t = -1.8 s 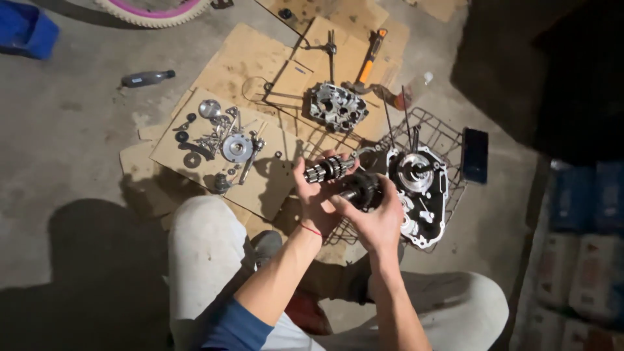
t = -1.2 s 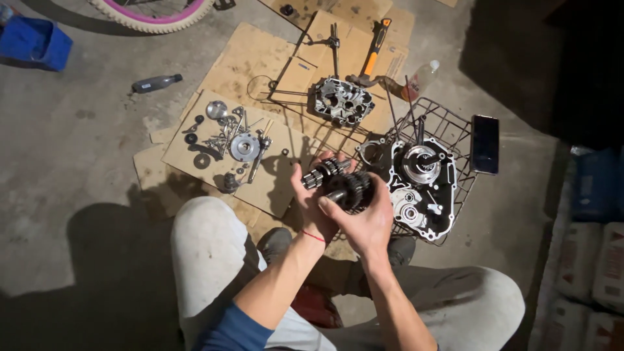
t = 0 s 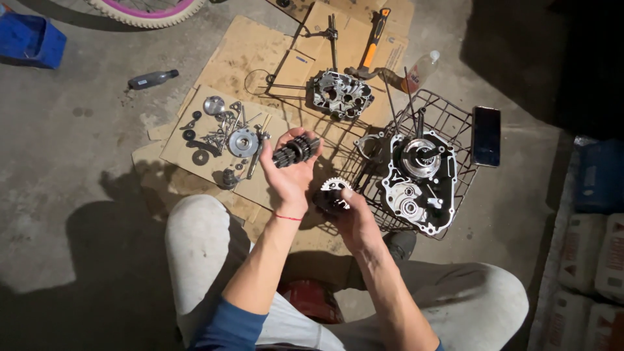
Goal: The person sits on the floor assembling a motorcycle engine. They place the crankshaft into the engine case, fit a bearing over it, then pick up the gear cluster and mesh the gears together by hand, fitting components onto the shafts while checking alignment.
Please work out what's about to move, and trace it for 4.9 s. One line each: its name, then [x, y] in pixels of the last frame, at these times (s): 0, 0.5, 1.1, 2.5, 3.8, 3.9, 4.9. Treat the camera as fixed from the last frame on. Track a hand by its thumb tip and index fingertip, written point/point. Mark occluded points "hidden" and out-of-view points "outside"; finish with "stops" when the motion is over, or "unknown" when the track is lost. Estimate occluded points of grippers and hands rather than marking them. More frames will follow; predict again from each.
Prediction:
slim transmission gear shaft: [295, 151] [300, 165] [331, 169] [333, 168] [334, 169] [334, 170] [329, 166]
left hand: [263, 141]/[296, 133] [271, 154]/[305, 150] [295, 162]/[338, 153] [284, 170]/[349, 143] [286, 172]/[344, 146] [288, 170]/[344, 146] [284, 156]/[341, 144]
right hand: [346, 193]/[328, 190] [347, 189]/[336, 180] [310, 210]/[367, 177] [297, 222]/[367, 183] [299, 217]/[361, 185] [300, 217]/[363, 184] [320, 216]/[357, 182]

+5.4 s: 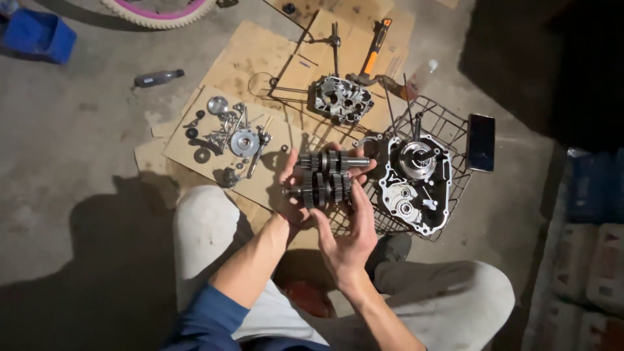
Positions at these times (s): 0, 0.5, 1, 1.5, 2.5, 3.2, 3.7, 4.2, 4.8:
transmission shaft with large gears: [324, 189] [331, 192] [328, 191] [324, 191] [329, 195] [326, 200] [334, 205] [336, 205] [334, 200]
left hand: [287, 147]/[338, 147] [298, 156]/[340, 149] [297, 158]/[337, 149] [291, 160]/[330, 149] [287, 172]/[329, 154] [288, 167]/[333, 152] [295, 163]/[336, 151] [296, 162]/[337, 151] [305, 158]/[342, 152]
right hand: [315, 213]/[355, 187] [324, 212]/[359, 183] [315, 212]/[361, 179] [313, 213]/[354, 184] [319, 217]/[323, 200] [325, 223]/[314, 189] [334, 224]/[326, 192] [336, 216]/[315, 185] [334, 222]/[323, 192]

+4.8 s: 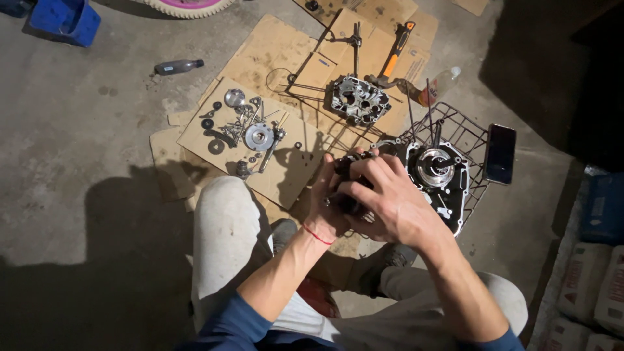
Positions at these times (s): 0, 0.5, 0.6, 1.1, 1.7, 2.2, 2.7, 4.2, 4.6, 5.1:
transmission shaft with large gears: [351, 200] [351, 194] [352, 194] [357, 192] [356, 187] [354, 190] [357, 193] [350, 195] [344, 188] [339, 183]
left hand: [323, 156]/[361, 151] [320, 153]/[353, 147] [319, 154]/[353, 147] [319, 154]/[350, 144] [317, 154]/[346, 141] [318, 157]/[348, 144] [318, 157]/[347, 145] [314, 156]/[352, 143] [301, 151]/[348, 140] [296, 148]/[346, 138]
right hand: [351, 221]/[342, 190] [348, 214]/[342, 179] [349, 213]/[346, 182] [351, 209]/[348, 182] [350, 209]/[350, 182] [350, 213]/[345, 186] [353, 214]/[346, 185] [350, 222]/[357, 183] [424, 161]/[437, 145] [347, 217]/[352, 197]

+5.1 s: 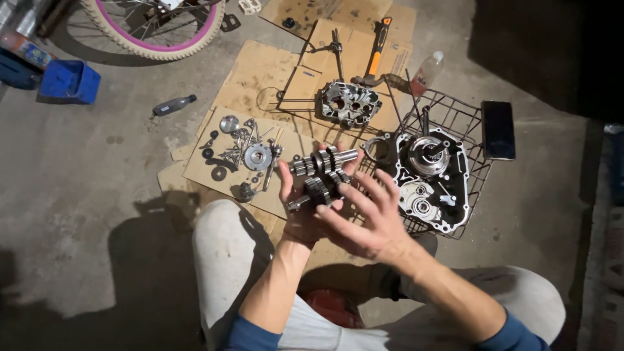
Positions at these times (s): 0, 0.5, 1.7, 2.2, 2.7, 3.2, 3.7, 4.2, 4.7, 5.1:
slim transmission gear shaft: [323, 162] [321, 168] [314, 169] [312, 172] [313, 174] [312, 174] [311, 174] [322, 179] [332, 183] [330, 182]
transmission shaft with large gears: [322, 190] [321, 198] [316, 199] [314, 202] [314, 205] [313, 204] [311, 204] [323, 208] [332, 212] [329, 209]
left hand: [275, 161]/[321, 145] [276, 163]/[323, 151] [267, 182]/[310, 153] [268, 187]/[307, 158] [270, 189]/[305, 163] [270, 187]/[304, 162] [269, 183]/[303, 159] [280, 189]/[313, 160] [298, 176]/[343, 166] [294, 175]/[343, 162]
right hand: [333, 222]/[332, 202] [327, 226]/[339, 182] [315, 225]/[332, 203] [314, 226]/[333, 209] [314, 228]/[333, 210] [312, 229]/[333, 207] [316, 238]/[336, 206] [337, 187]/[322, 156] [342, 191]/[330, 172] [339, 228]/[339, 183]

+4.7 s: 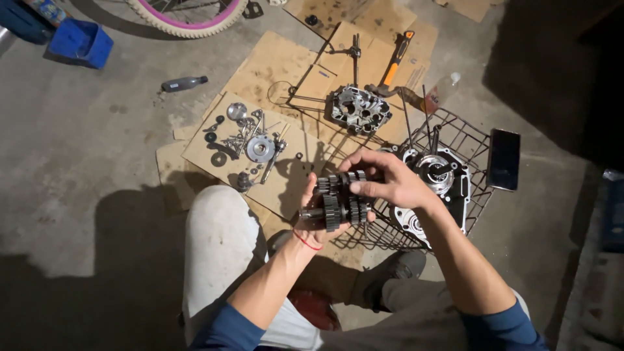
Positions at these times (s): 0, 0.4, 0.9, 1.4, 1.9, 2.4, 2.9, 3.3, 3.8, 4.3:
slim transmission gear shaft: [343, 182] [340, 181] [342, 179] [345, 173] [346, 175] [354, 174] [345, 167] [344, 169] [341, 175] [341, 180]
transmission shaft with large gears: [338, 212] [336, 208] [337, 206] [343, 204] [346, 203] [352, 203] [347, 196] [345, 197] [337, 204] [333, 207]
left hand: [309, 172]/[355, 168] [306, 170]/[355, 164] [301, 183]/[353, 151] [304, 184]/[353, 147] [305, 197]/[345, 151] [318, 192]/[350, 153] [314, 185]/[340, 149] [310, 183]/[340, 151] [303, 182]/[344, 154] [302, 174]/[355, 160]
right hand: [353, 191]/[343, 171] [347, 227]/[354, 182] [328, 235]/[344, 217] [337, 225]/[353, 220] [340, 224]/[355, 219] [344, 221]/[361, 218] [344, 223]/[354, 208] [338, 225]/[352, 208] [331, 229]/[340, 216] [324, 232]/[335, 219]

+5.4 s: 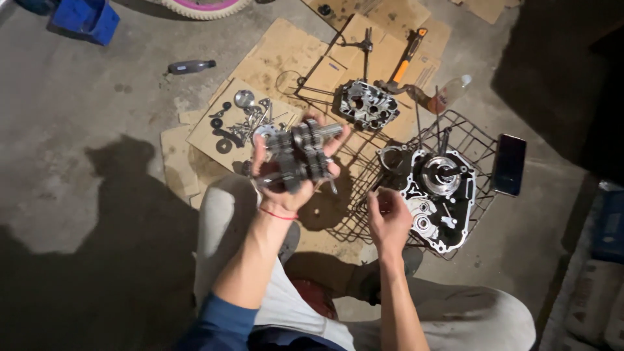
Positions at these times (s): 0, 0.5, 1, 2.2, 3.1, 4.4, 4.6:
slim transmission gear shaft: [302, 137] [231, 116] [219, 115] [182, 208] [182, 215] [334, 119] [341, 121]
transmission shaft with large gears: [299, 169] [232, 150] [222, 147] [191, 245] [190, 251] [327, 145] [335, 148]
shift drum with forks: hidden hidden hidden [250, 179] [253, 182] [373, 198] [342, 211]
left hand: [254, 137]/[309, 118] [176, 124]/[232, 97] [166, 122]/[221, 90] [223, 188]/[224, 181] [213, 195]/[235, 181] [297, 120]/[334, 96] [311, 122]/[339, 102]
right hand: [369, 197]/[377, 193] [304, 229]/[311, 222] [291, 231]/[295, 224] [236, 184]/[259, 170] [244, 183]/[258, 177] [357, 210]/[371, 186] [334, 223]/[346, 191]

